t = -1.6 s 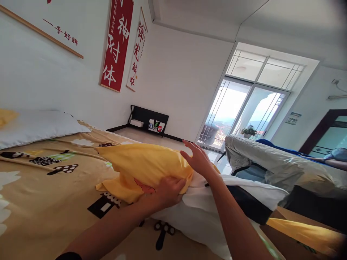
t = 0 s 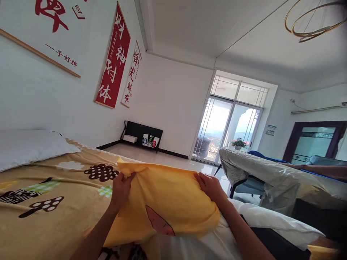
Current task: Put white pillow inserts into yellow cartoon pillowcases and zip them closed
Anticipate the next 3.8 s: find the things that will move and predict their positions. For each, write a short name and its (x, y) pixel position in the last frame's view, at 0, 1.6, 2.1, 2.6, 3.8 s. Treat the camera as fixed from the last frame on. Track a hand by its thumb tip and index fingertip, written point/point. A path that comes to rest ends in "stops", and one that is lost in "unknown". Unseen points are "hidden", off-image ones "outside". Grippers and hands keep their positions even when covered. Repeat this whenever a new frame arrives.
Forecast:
white pillow insert with dark corner: (244, 231) outside (240, 258) (187, 223) (198, 234)
yellow cartoon pillowcase: (163, 202) (155, 217) (164, 169) (130, 229) (125, 227)
left hand: (136, 171)/(128, 180) (114, 181)/(108, 192) (152, 121)/(141, 125) (144, 177)/(143, 167) outside
right hand: (195, 174)/(200, 184) (201, 198)/(204, 212) (226, 158)/(222, 152) (187, 249)/(184, 220) (170, 248)/(169, 250)

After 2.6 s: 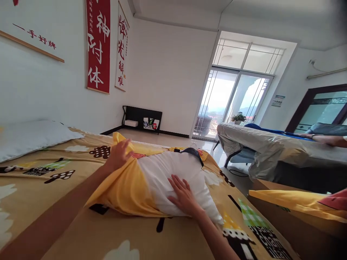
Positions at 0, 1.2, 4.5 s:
white pillow insert with dark corner: (171, 181) (178, 186) (241, 188)
yellow cartoon pillowcase: (124, 184) (119, 183) (171, 181)
left hand: (133, 150)/(132, 142) (159, 214)/(159, 209) (134, 133)/(130, 123)
right hand: (170, 195)/(169, 179) (157, 195)/(156, 197) (207, 163)/(207, 168)

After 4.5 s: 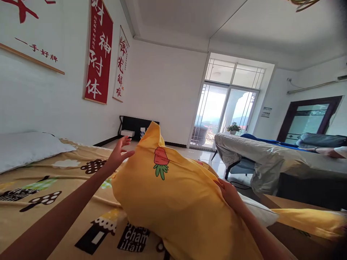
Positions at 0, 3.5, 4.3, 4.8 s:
white pillow insert with dark corner: (255, 211) (169, 213) (157, 190) (175, 215)
yellow cartoon pillowcase: (173, 202) (97, 203) (104, 224) (96, 213)
left hand: (134, 148)/(130, 137) (140, 243)/(138, 239) (186, 238)/(185, 237) (161, 232)/(158, 227)
right hand: (213, 180)/(212, 186) (206, 255)/(201, 234) (170, 176)/(170, 178) unknown

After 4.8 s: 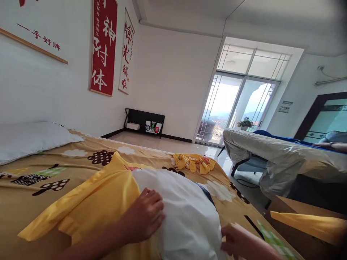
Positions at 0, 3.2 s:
white pillow insert with dark corner: (179, 213) (151, 221)
yellow cartoon pillowcase: (98, 206) (174, 166)
left hand: (164, 230)/(161, 224) (126, 194)/(124, 196)

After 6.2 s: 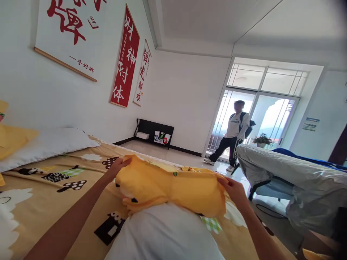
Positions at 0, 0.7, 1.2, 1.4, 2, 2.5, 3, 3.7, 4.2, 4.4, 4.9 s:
white pillow insert with dark corner: (165, 235) (164, 247) (168, 221) (173, 203) (165, 218) (163, 224) (164, 217) (160, 227) (163, 225) (162, 225) (168, 215)
yellow cartoon pillowcase: (168, 188) (162, 187) (160, 178) (156, 170) (161, 175) (161, 179) (160, 178) (162, 182) (163, 181) (164, 180) (160, 175)
left hand: (129, 162)/(129, 170) (128, 202)/(134, 189) (125, 225)/(134, 209) (139, 175)/(143, 175) (162, 184)/(159, 187) (169, 190)/(165, 196) (163, 186)/(161, 192) (144, 192)/(150, 189) (145, 186)/(151, 180) (148, 181)/(152, 177) (143, 179)/(146, 173)
right hand: (218, 178)/(219, 181) (201, 222)/(194, 209) (204, 234)/(199, 214) (206, 204)/(193, 197) (173, 199)/(172, 199) (171, 203)/(167, 201) (150, 236)/(148, 207) (163, 229)/(155, 219) (167, 221)/(160, 203) (164, 223)/(152, 197) (176, 200)/(168, 186)

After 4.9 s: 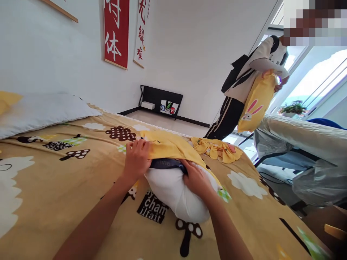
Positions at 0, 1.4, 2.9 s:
white pillow insert with dark corner: (176, 189) (186, 186) (169, 205)
yellow cartoon pillowcase: (168, 148) (178, 149) (165, 154)
left hand: (146, 153)/(151, 146) (153, 159)/(154, 163) (163, 171)/(170, 166)
right hand: (187, 175)/(178, 159) (169, 185)/(165, 169) (177, 221)/(165, 212)

